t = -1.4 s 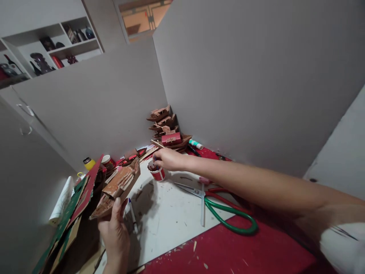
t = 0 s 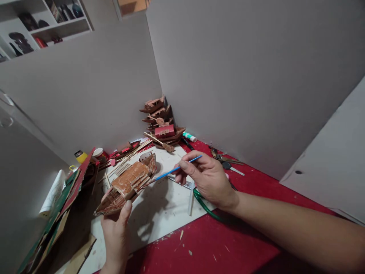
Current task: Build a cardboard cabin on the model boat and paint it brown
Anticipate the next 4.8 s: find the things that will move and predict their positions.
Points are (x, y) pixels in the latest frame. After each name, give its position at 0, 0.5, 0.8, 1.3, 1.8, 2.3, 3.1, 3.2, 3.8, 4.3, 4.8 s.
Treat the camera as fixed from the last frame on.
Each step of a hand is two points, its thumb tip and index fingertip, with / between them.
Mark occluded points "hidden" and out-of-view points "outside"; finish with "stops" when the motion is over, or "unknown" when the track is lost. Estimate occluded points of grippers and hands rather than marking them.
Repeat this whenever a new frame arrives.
thin blue paintbrush: (174, 170) (183, 169) (181, 168) (177, 177) (182, 170) (180, 176) (180, 183) (177, 185) (177, 185) (178, 185) (185, 181)
left hand: (128, 201)/(115, 188) (125, 199)/(113, 188) (124, 200)/(109, 188) (125, 200)/(113, 188) (121, 201)/(107, 188) stops
right hand: (179, 162)/(182, 167) (189, 164)/(188, 167) (187, 163)/(186, 165) (187, 177)/(182, 172) (189, 170)/(184, 166) (187, 180)/(183, 172) (188, 186)/(183, 179) (187, 187)/(182, 181) (187, 189)/(179, 182) (187, 189)/(182, 182) (192, 183)/(187, 177)

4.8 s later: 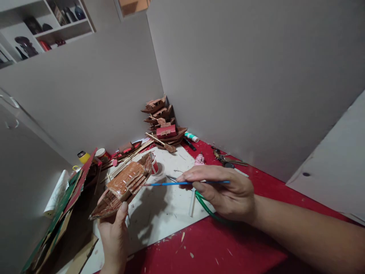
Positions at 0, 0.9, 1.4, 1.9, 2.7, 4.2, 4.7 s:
brown cardboard model boat with cabin: (124, 186) (113, 184) (108, 184) (113, 183) (128, 187) (124, 188) (125, 188)
thin blue paintbrush: (184, 183) (152, 154) (149, 153) (160, 147) (181, 168) (182, 173) (179, 180)
left hand: (123, 201)/(109, 188) (112, 197)/(100, 187) (108, 198)/(97, 189) (112, 196)/(101, 187) (127, 203)/(110, 190) (124, 204)/(107, 191) (123, 203)/(106, 191)
right hand: (192, 185)/(186, 179) (152, 151)/(151, 154) (148, 150)/(148, 154) (161, 141)/(163, 144) (192, 162)/(188, 165) (191, 171)/(186, 171) (189, 179)/(181, 178)

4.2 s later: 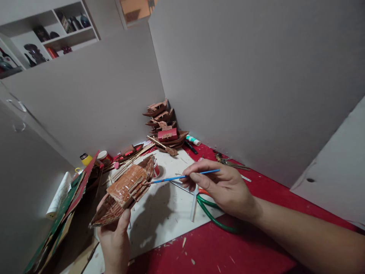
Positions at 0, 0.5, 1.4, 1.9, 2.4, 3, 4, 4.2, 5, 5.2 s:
brown cardboard model boat with cabin: (126, 190) (126, 190) (128, 188) (131, 190) (134, 192) (134, 191) (134, 189) stops
thin blue paintbrush: (182, 177) (180, 184) (182, 184) (174, 205) (177, 201) (175, 202) (170, 208) (171, 210) (163, 215) (166, 210)
left hand: (125, 207)/(109, 193) (124, 206)/(108, 193) (125, 205)/(117, 192) (131, 206)/(115, 191) (137, 210)/(117, 195) (131, 205)/(113, 191) (125, 203)/(116, 196) stops
right hand: (192, 175)/(186, 175) (190, 183)/(182, 182) (193, 186)/(185, 182) (190, 209)/(178, 204) (191, 206)/(178, 202) (191, 203)/(180, 201) (191, 221)/(174, 217) (192, 225)/(172, 220) (190, 236)/(169, 222) (188, 229)/(171, 218)

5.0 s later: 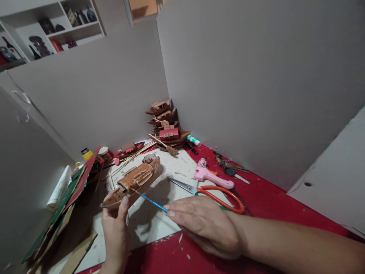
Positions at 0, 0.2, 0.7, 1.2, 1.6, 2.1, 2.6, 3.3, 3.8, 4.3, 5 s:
brown cardboard model boat with cabin: (133, 183) (133, 183) (132, 182) (133, 182) (134, 182) (132, 183) (129, 184) (136, 189) (140, 192) stops
thin blue paintbrush: (163, 209) (167, 204) (164, 211) (169, 202) (170, 198) (176, 187) (187, 179) (182, 181) (189, 183) (193, 183) (186, 155)
left hand: (123, 196)/(117, 190) (122, 196)/(115, 190) (123, 196)/(116, 189) (125, 195)/(116, 189) (127, 194)/(117, 189) (122, 195)/(114, 187) (109, 191)/(114, 183) (113, 191)/(116, 185) (117, 191)/(120, 186) (117, 192)/(119, 186) (118, 192)/(123, 185)
right hand: (188, 229)/(170, 215) (187, 223)/(172, 211) (185, 229)/(166, 217) (184, 210)/(172, 205) (183, 203)/(173, 199) (186, 192)/(177, 188) (198, 179)/(190, 178) (192, 178)/(183, 180) (202, 180)/(192, 180) (206, 179)/(196, 181) (194, 152)/(188, 153)

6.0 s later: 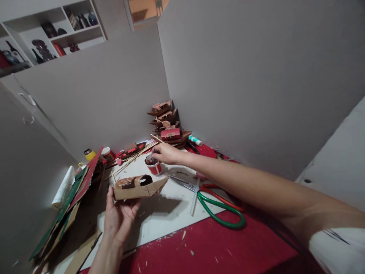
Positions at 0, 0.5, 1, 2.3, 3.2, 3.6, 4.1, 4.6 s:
brown cardboard model boat with cabin: (135, 187) (135, 186) (141, 187) (146, 191) stops
thin blue paintbrush: (154, 154) (160, 151) (184, 158) (179, 181) (183, 181) (182, 181) (191, 174) (191, 176)
left hand: (115, 187)/(124, 181) (116, 186)/(123, 179) (124, 187)/(127, 182) (131, 188)/(135, 184) (129, 188)/(133, 185) (130, 188)/(134, 184) (126, 187)/(130, 182) (126, 186)/(130, 182)
right hand: (154, 155)/(155, 159) (160, 147)/(160, 150) (189, 152)/(190, 154) (185, 181)/(180, 181) (189, 181)/(184, 180) (187, 183)/(183, 181) (197, 172)/(192, 173) (196, 176)/(191, 176)

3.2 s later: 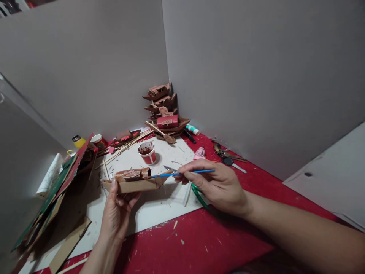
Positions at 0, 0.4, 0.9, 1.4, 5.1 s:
brown cardboard model boat with cabin: (134, 180) (136, 181) (132, 179) (135, 180) (120, 195)
thin blue paintbrush: (178, 174) (177, 174) (188, 167) (188, 169) (148, 140)
left hand: (118, 180)/(123, 175) (119, 180)/(124, 175) (115, 178)/(120, 173) (115, 178)/(120, 173) (111, 187)/(120, 177)
right hand: (185, 174)/(179, 173) (182, 176)/(177, 175) (194, 165)/(189, 165) (193, 169)/(188, 169) (149, 136)/(147, 139)

